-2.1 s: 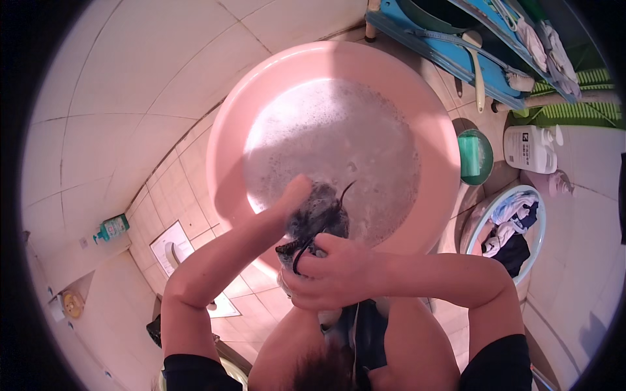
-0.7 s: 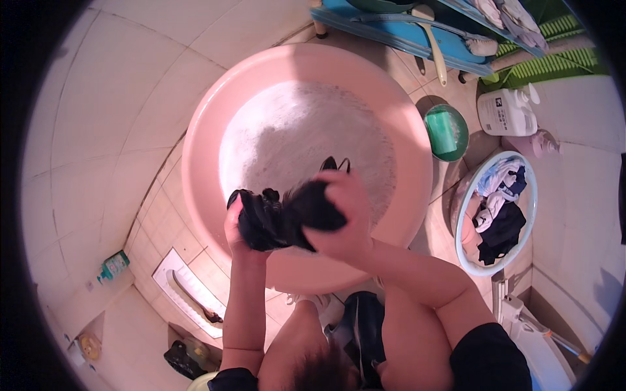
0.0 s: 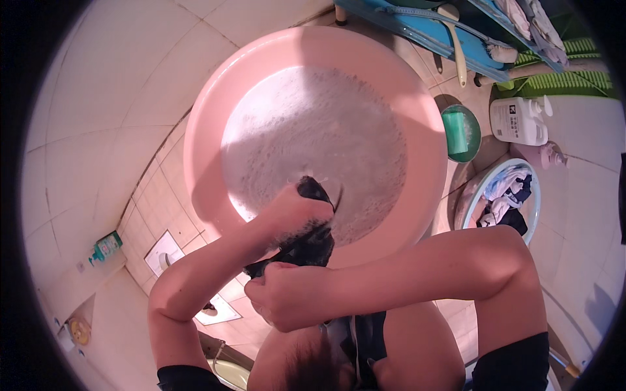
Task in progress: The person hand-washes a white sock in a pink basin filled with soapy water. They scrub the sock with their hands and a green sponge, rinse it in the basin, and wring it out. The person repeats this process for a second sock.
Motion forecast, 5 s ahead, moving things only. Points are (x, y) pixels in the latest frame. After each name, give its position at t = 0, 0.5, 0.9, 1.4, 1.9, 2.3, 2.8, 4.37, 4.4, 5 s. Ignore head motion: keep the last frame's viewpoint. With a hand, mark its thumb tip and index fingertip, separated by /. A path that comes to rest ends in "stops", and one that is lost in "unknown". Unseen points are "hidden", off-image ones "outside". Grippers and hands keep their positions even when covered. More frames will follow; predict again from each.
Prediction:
black garment: (305, 239) (305, 222) (525, 239) (490, 243) stops
white sock: hidden hidden hidden hidden hidden (296, 188) (300, 185) (302, 186) (303, 187) (309, 200)
left hand: (328, 211)/(321, 213) (299, 203)/(306, 207) (325, 189)/(317, 178) (299, 182)/(280, 166) (294, 196)/(294, 190) (279, 198)/(295, 178) (287, 184)/(302, 171) (299, 192)/(304, 188) (298, 192)/(303, 188) (299, 200)/(299, 204)
right hand: (290, 299)/(285, 292) (300, 282)/(295, 276) (555, 253)/(565, 238) (382, 173)/(373, 147) (323, 181)/(319, 168) (338, 202)/(334, 198) (330, 198)/(332, 169) (316, 186)/(317, 186) (317, 185)/(317, 187) (316, 201)/(321, 195)

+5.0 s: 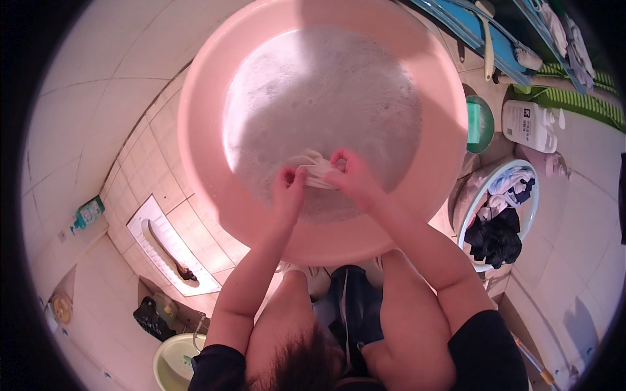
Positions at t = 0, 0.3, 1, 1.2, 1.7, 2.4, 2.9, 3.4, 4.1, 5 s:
white sock: (315, 169) (318, 175) (317, 180) (325, 186) (321, 192) (301, 167) (331, 140) (340, 151) (315, 175) (322, 168)
left hand: (303, 168)/(301, 173) (323, 177)/(314, 178) (316, 191)/(313, 180) (316, 182)/(322, 177) (326, 174)/(336, 176) (265, 154)/(274, 153) (312, 153)/(316, 150) (321, 177)/(322, 181) (313, 155)/(320, 160) (309, 163)/(308, 162)
right hand: (323, 171)/(330, 166) (336, 178)/(342, 165) (332, 176)/(341, 165) (338, 173)/(345, 162) (338, 174)/(313, 176) (372, 122)/(383, 121) (346, 118)/(330, 115) (366, 125)/(357, 118) (322, 161)/(321, 155) (339, 169)/(343, 161)

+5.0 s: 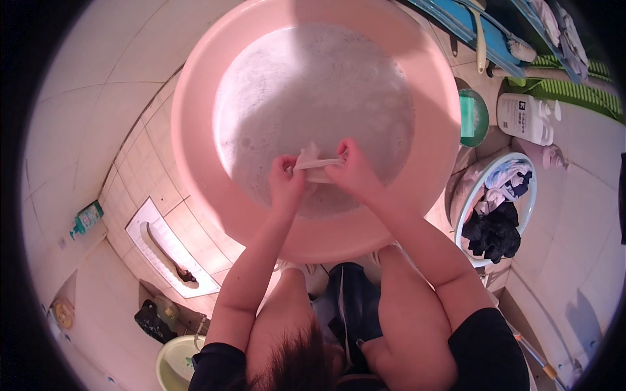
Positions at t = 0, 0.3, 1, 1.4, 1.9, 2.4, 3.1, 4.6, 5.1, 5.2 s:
white sock: (315, 165) (326, 167) (329, 172) (333, 182) (318, 168) (304, 163) (303, 161) (293, 166) (317, 143) (321, 140)
left hand: (301, 161)/(300, 160) (322, 180)/(324, 180) (327, 179)/(330, 184) (319, 174)/(329, 181) (336, 179)/(330, 168) (258, 143)/(271, 147) (261, 131)/(277, 131) (291, 144)/(312, 140) (284, 131)/(307, 126) (288, 137)/(303, 135)
right hand: (331, 166)/(335, 157) (346, 160)/(352, 147) (334, 166)/(343, 153) (335, 186)/(320, 179) (334, 159)/(311, 152) (329, 152)/(315, 158) (323, 134)/(309, 142) (282, 171)/(289, 159) (347, 104)/(348, 106) (348, 119)/(356, 114)

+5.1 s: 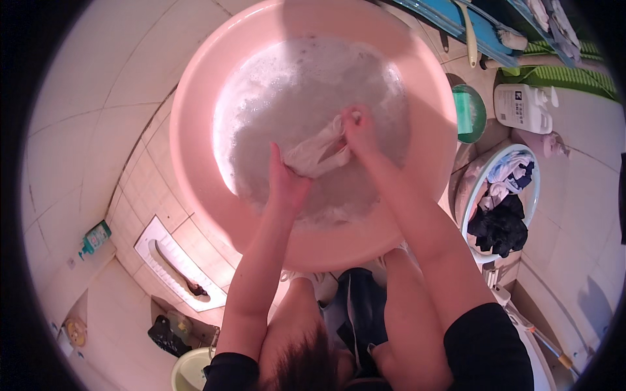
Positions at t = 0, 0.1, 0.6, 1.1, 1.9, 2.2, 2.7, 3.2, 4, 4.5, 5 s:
white sock: (317, 152) (320, 149) (319, 172) (302, 150) (315, 172) (315, 147) (302, 168) (317, 155) (326, 165) (326, 158) (317, 155)
left hand: (283, 143)/(306, 136) (288, 148)/(303, 145) (300, 149)/(322, 145) (301, 150)/(315, 149) (295, 144)/(293, 157) (282, 151)/(280, 149) (296, 150)/(316, 150) (275, 149)/(289, 148) (301, 149)/(304, 149) (292, 174)/(291, 157) (289, 161)/(288, 157)
right hand: (343, 111)/(345, 113) (346, 126)/(353, 120) (316, 135)/(320, 138) (287, 181)/(294, 176) (317, 163)/(305, 160) (339, 163)/(340, 137) (288, 211)/(290, 202) (341, 130)/(349, 131) (340, 126)/(344, 135) (344, 147)/(339, 147) (326, 159)/(329, 153)

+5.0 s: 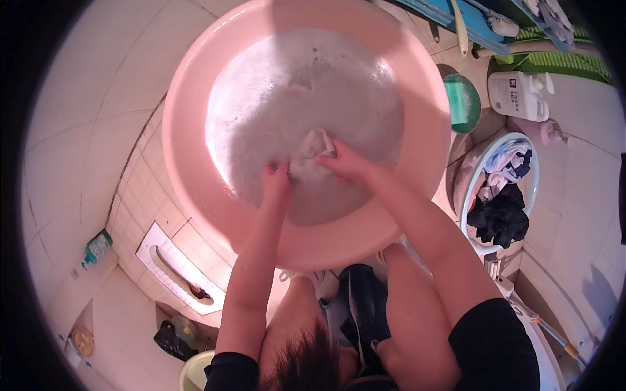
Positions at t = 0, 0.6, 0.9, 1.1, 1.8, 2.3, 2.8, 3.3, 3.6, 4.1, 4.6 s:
white sock: (311, 152) (291, 175) (316, 159) (317, 157) (320, 150) (286, 180) (309, 149) (307, 167) (321, 188) (440, 182) (515, 180)
left hand: (284, 160)/(283, 156) (288, 150)/(302, 154) (286, 149)/(307, 147) (293, 156)/(304, 160) (284, 149)/(298, 149) (284, 165)/(296, 162) (280, 140)/(293, 142) (290, 169)/(286, 158) (295, 197)/(294, 176) (285, 183)/(288, 169) (304, 166)/(298, 146)
right hand: (320, 156)/(323, 150) (268, 221)/(264, 210) (331, 121)/(334, 128) (336, 141)/(339, 145) (335, 124)/(337, 119) (284, 209)/(280, 202) (326, 136)/(332, 128) (315, 150)/(304, 164) (303, 184)/(304, 183) (285, 197)/(284, 183) (501, 184)/(515, 176)

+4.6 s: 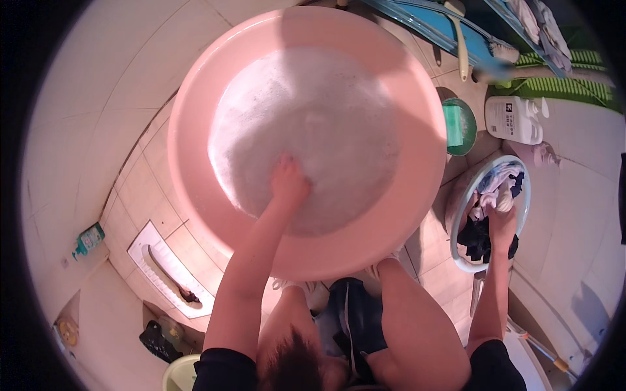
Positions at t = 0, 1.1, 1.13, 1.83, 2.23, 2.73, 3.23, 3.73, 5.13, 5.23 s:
white sock: (505, 199) (479, 207) stops
white sock: hidden (317, 177) (318, 178) (302, 178) (310, 177) (310, 182) (310, 180) (312, 171) (279, 157) (285, 146)
left hand: (302, 179)/(298, 159) (296, 178)/(311, 168) (297, 179)/(312, 168) (308, 184)/(309, 177) (302, 174)/(306, 172) (301, 171)/(306, 167) (286, 166)/(301, 161) (262, 171)/(266, 171) (267, 182)/(258, 182) (279, 180)/(266, 176)
right hand: (491, 203)/(505, 196) (324, 154)/(311, 157) (326, 154)/(312, 157) (313, 178)/(314, 172) (322, 175)/(321, 165) (328, 185)/(318, 178) (323, 176)/(311, 173) (361, 151)/(360, 154) (370, 118)/(368, 102) (379, 116)/(378, 99)

